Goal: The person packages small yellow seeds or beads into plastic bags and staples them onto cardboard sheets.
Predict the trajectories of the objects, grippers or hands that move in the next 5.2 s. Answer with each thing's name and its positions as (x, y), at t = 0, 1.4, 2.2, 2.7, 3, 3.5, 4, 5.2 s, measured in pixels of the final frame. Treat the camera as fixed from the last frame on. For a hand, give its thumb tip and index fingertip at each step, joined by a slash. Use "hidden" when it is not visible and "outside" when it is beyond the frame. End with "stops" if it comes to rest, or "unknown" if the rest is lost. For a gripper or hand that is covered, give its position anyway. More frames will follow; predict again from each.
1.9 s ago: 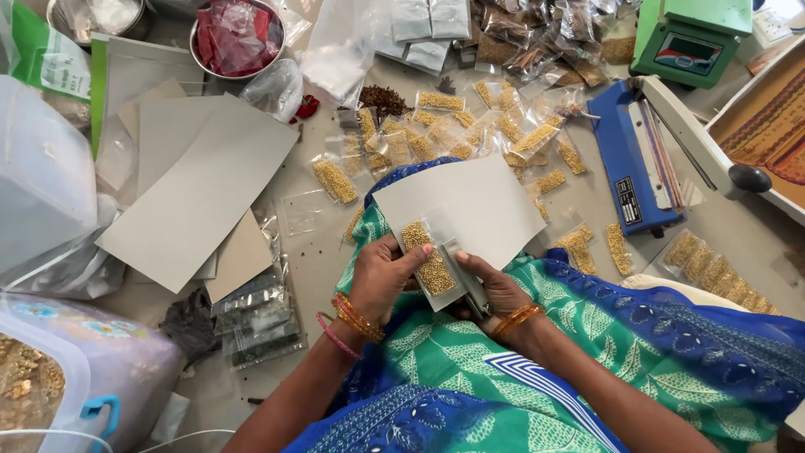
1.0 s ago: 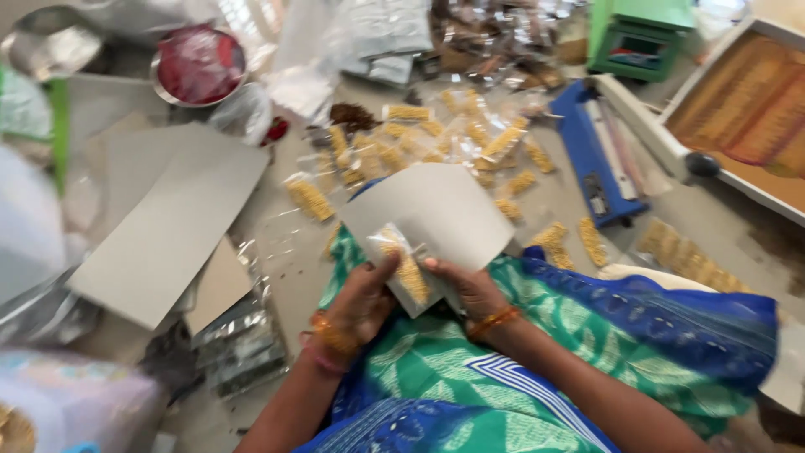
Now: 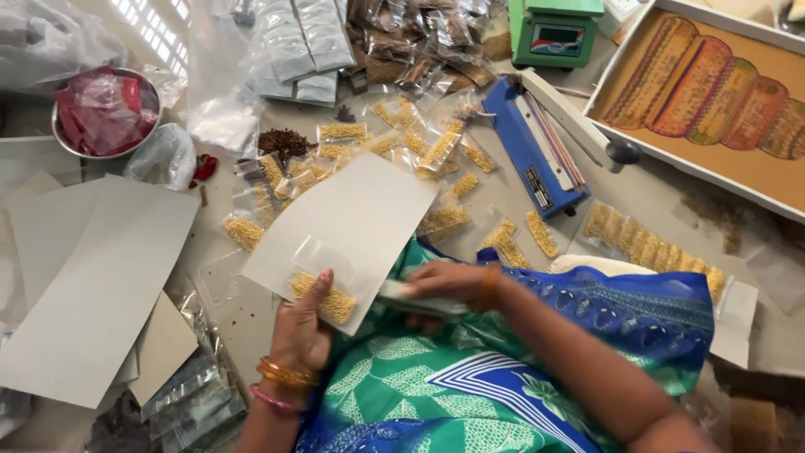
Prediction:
grey cardboard sheet: (342, 237) (357, 260) (360, 257) (361, 256) (355, 258) (359, 258) (346, 256) (346, 256)
metal stapler: (421, 299) (378, 240) (370, 228) (372, 227) (409, 226) (431, 325) (420, 324) (370, 343)
yellow seed packet: (323, 296) (317, 308) (323, 304) (324, 302) (323, 301) (322, 305) (315, 306) (311, 315)
yellow seed packet: (498, 234) (336, 278) (353, 282) (351, 282) (350, 281) (347, 281) (342, 281) (335, 294)
left hand: (326, 274)/(320, 263) (329, 283)/(326, 268) (332, 276)/(326, 266) (335, 274)/(328, 265) (335, 274)/(326, 265) (331, 275)/(324, 266) (324, 278)/(313, 269) (325, 294)/(320, 283)
right hand: (405, 292)/(400, 305) (359, 258)/(356, 239) (362, 253)/(362, 230) (364, 252)/(367, 229) (383, 247)/(404, 222) (414, 316)/(415, 331) (413, 307)/(403, 314) (371, 375)/(348, 294)

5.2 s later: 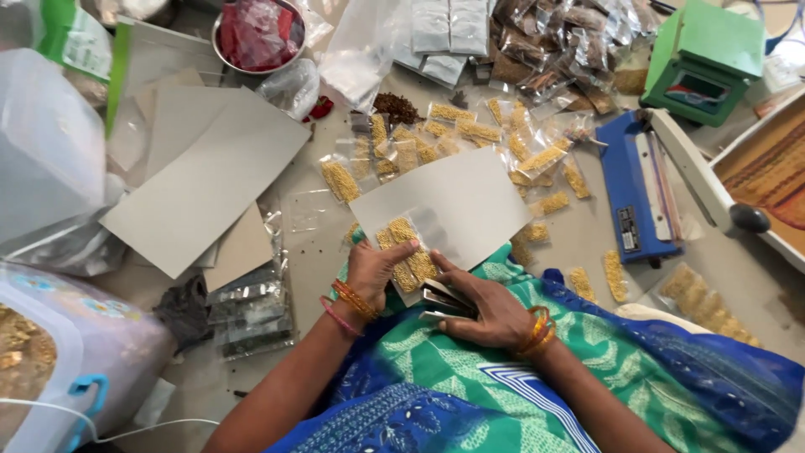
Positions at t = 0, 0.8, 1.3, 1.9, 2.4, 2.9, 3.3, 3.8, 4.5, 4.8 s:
grey cardboard sheet: (443, 214) (442, 207) (437, 207) (458, 216) (458, 229) (473, 238) (481, 237) (473, 246) (453, 244) (467, 238)
metal stapler: (449, 299) outside outside (498, 313) (511, 301) (500, 294) (501, 292) (488, 295) (528, 199) (584, 194)
yellow seed packet: (395, 259) (392, 249) (385, 248) (414, 259) (423, 264) (436, 274) (441, 276) (438, 277) (386, 279) (394, 257)
yellow seed packet: (414, 249) (410, 242) (403, 239) (433, 251) (443, 253) (460, 267) (465, 269) (457, 270) (404, 273) (408, 250)
yellow seed packet: (533, 233) (533, 233) (533, 233) (533, 233) (533, 233) (533, 233) (533, 233) (533, 233) (561, 222) (572, 217)
left hand: (415, 243)/(410, 232) (409, 235)/(397, 218) (405, 232)/(396, 217) (432, 240)/(428, 228) (441, 245)/(438, 234) (463, 261)/(461, 247) (467, 263)/(464, 253) (456, 261)/(454, 243) (406, 266)/(363, 238) (438, 313)/(434, 270)
right hand: (446, 327)/(438, 249) outside outside (483, 298)/(479, 319) (511, 286)/(493, 289) (504, 274)/(486, 277) (500, 275)/(495, 267) (488, 279)/(482, 275) (543, 211)/(540, 190) (594, 211)/(597, 192)

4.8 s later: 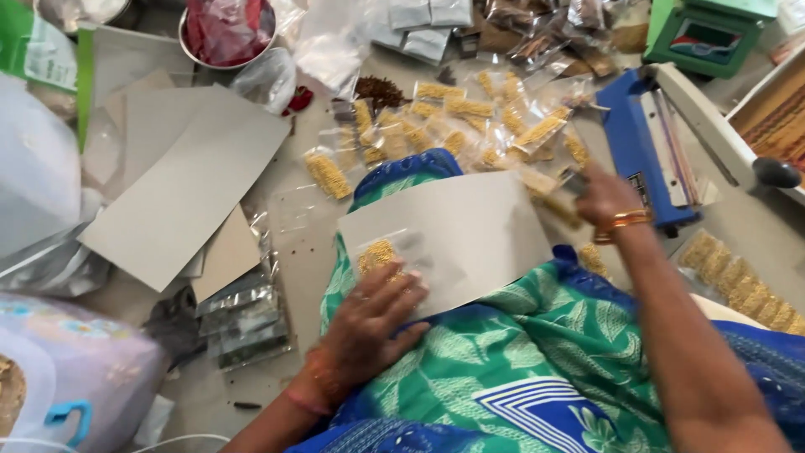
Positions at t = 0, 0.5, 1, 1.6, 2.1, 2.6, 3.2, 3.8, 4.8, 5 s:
grey cardboard sheet: (447, 243) (441, 242) (426, 232) (440, 227) (436, 233) (445, 236) (487, 226) (435, 237) (432, 236) (435, 230)
metal stapler: (574, 184) (598, 189) (507, 219) (474, 243) (494, 333) (461, 291) (461, 306) (591, 257) (540, 226) (467, 281)
yellow seed packet: (565, 208) (576, 204) (426, 240) (407, 251) (407, 249) (409, 250) (406, 260) (393, 258) stops
yellow seed packet: hidden hidden (587, 248) (587, 248) (587, 248) (587, 248) hidden hidden (513, 172) (419, 253)
left hand: (420, 323)/(412, 279) (421, 318)/(417, 285) (430, 310)/(415, 283) (433, 310)/(427, 268) (437, 311)/(427, 268) (440, 310)/(428, 270) (441, 327)/(433, 273) (429, 318)/(433, 268) (431, 317)/(428, 280) (429, 316)/(412, 288)
right hand: (584, 202)/(587, 181) (604, 212)/(614, 203) (468, 234)/(479, 229) (445, 254)/(460, 246) (477, 320)/(472, 323) (455, 269)/(444, 273) (454, 301)/(445, 290) (604, 261)/(567, 244) (521, 223)/(529, 205) (458, 279)/(449, 264)

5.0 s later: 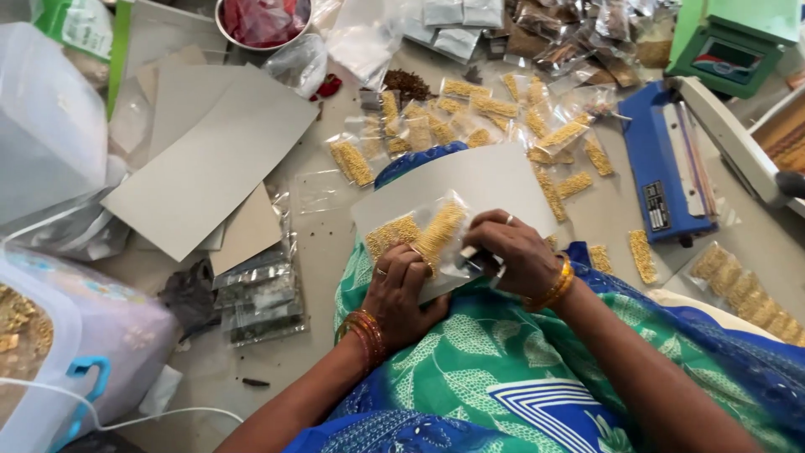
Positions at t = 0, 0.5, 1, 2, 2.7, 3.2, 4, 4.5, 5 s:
grey cardboard sheet: (455, 211) (453, 211) (449, 210) (456, 202) (464, 201) (469, 224) (499, 219) (487, 181) (473, 218)
metal stapler: (484, 263) (488, 290) (480, 240) (504, 299) (486, 277) (502, 296) (489, 295) (522, 291) (573, 192)
yellow seed packet: (376, 247) (378, 244) (373, 246) (372, 247) (374, 248) (393, 250) (388, 256) (374, 264) (381, 262)
yellow seed packet: (392, 239) (395, 240) (390, 240) (389, 240) (391, 241) (409, 246) (406, 250) (388, 256) (396, 256)
yellow seed packet: (410, 234) (414, 238) (409, 237) (407, 234) (408, 236) (427, 241) (423, 244) (403, 248) (411, 248)
yellow seed packet: (439, 232) (446, 254) (438, 242) (433, 240) (433, 241) (451, 247) (442, 245) (420, 244) (430, 245)
left hand: (443, 296)/(429, 266) (448, 300)/(420, 268) (446, 293)/(440, 237) (448, 287)/(432, 236) (451, 289)/(432, 237) (467, 306)/(463, 258) (466, 312)/(465, 254) (447, 300)/(459, 246) (441, 307)/(463, 259)
right hand: (474, 261)/(467, 244) (481, 284)/(476, 272) (469, 239)/(464, 227) (496, 283)/(493, 296) (474, 257)/(473, 271) (495, 272)/(487, 279) (480, 273)/(475, 260) (507, 281)/(506, 269) (558, 208)/(579, 194)

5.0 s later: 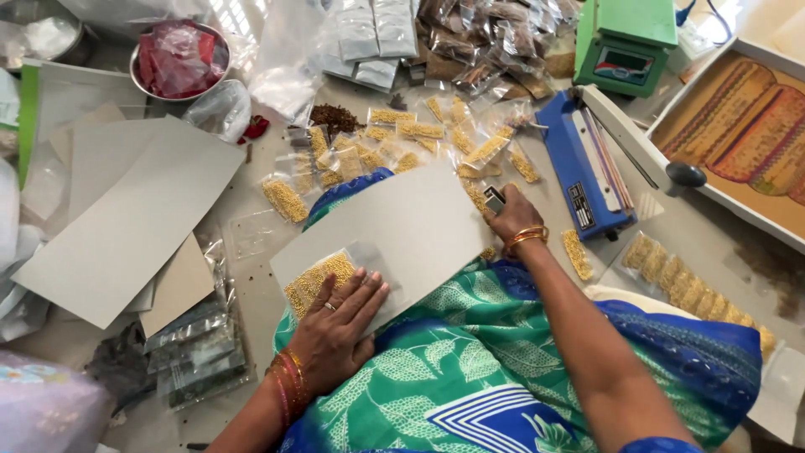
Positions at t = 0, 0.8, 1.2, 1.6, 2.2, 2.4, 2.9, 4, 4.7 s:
grey cardboard sheet: (387, 242) (387, 259) (387, 257) (376, 256) (385, 248) (386, 249) (399, 240) (399, 225) (390, 240)
metal stapler: (494, 201) (413, 289) (404, 269) (440, 221) (437, 340) (438, 342) (403, 304) (478, 295) (551, 218)
yellow seed packet: (299, 298) (294, 294) (298, 293) (295, 290) (293, 289) (292, 290) (293, 292) (286, 308) (289, 310)
yellow seed packet: (314, 289) (311, 288) (315, 286) (312, 283) (310, 283) (308, 284) (309, 285) (300, 300) (303, 300)
yellow seed packet: (330, 279) (327, 284) (331, 280) (328, 277) (326, 278) (324, 279) (324, 280) (313, 291) (315, 291)
yellow seed packet: (346, 274) (345, 287) (347, 277) (343, 275) (343, 275) (341, 276) (340, 274) (326, 284) (329, 284)
yellow seed packet: (475, 196) (374, 287) (366, 280) (359, 278) (363, 279) (361, 279) (360, 278) (344, 285) (346, 285)
yellow seed packet: (576, 254) (576, 254) (576, 254) (576, 254) (576, 254) (576, 254) (576, 254) (576, 254) (548, 237)
left hand: (367, 334)/(381, 283) (372, 341)/(344, 311) (378, 337)/(381, 288) (376, 335)/(378, 289) (377, 330)/(377, 289) (378, 329)/(375, 287) (379, 331)/(374, 287) (380, 327)/(373, 276) (379, 325)/(374, 279)
right hand: (483, 218)/(501, 202) (406, 293)/(393, 275) (397, 270)/(383, 256) (416, 239)/(422, 217) (428, 321)/(416, 332) (428, 324)/(423, 336) (395, 281)/(383, 285) (457, 286)/(461, 271) (540, 233)/(551, 217)

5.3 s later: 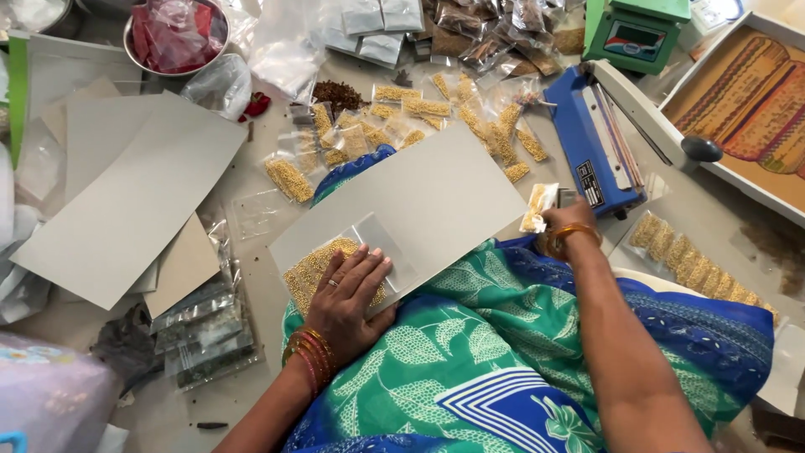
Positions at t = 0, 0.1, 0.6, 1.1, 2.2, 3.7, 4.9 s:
grey cardboard sheet: (400, 216) (398, 218) (405, 217) (401, 222) (389, 223) (398, 228) (385, 227)
metal stapler: (566, 199) (574, 196) (563, 192) (534, 209) (634, 211) (509, 305) (431, 250)
yellow seed packet: (298, 288) (297, 289) (300, 287) (301, 289) (298, 298) (304, 309) (295, 296)
yellow seed packet: (312, 279) (311, 281) (314, 278) (314, 280) (312, 288) (319, 298) (311, 284)
yellow seed packet: (324, 271) (323, 272) (326, 270) (327, 271) (324, 278) (334, 288) (327, 274)
yellow seed packet: (338, 263) (337, 264) (340, 263) (341, 264) (337, 268) (349, 279) (342, 266)
yellow seed packet: (538, 206) (544, 202) (548, 224) hidden (551, 229) stops
yellow seed packet: hidden hidden hidden (518, 223) (592, 171) (466, 331) (373, 256)
left hand: (391, 307)/(387, 261) (392, 307)/(388, 260) (394, 307)/(390, 261) (394, 308)/(388, 262) (456, 283)/(443, 235) (450, 339)/(448, 314) (391, 307)/(387, 268)
right hand: (543, 213)/(560, 202) (550, 210)/(568, 202) (560, 202)/(572, 182) (520, 223)/(538, 202) (631, 192)/(639, 183) (482, 329)/(487, 294) (403, 256)/(415, 241)

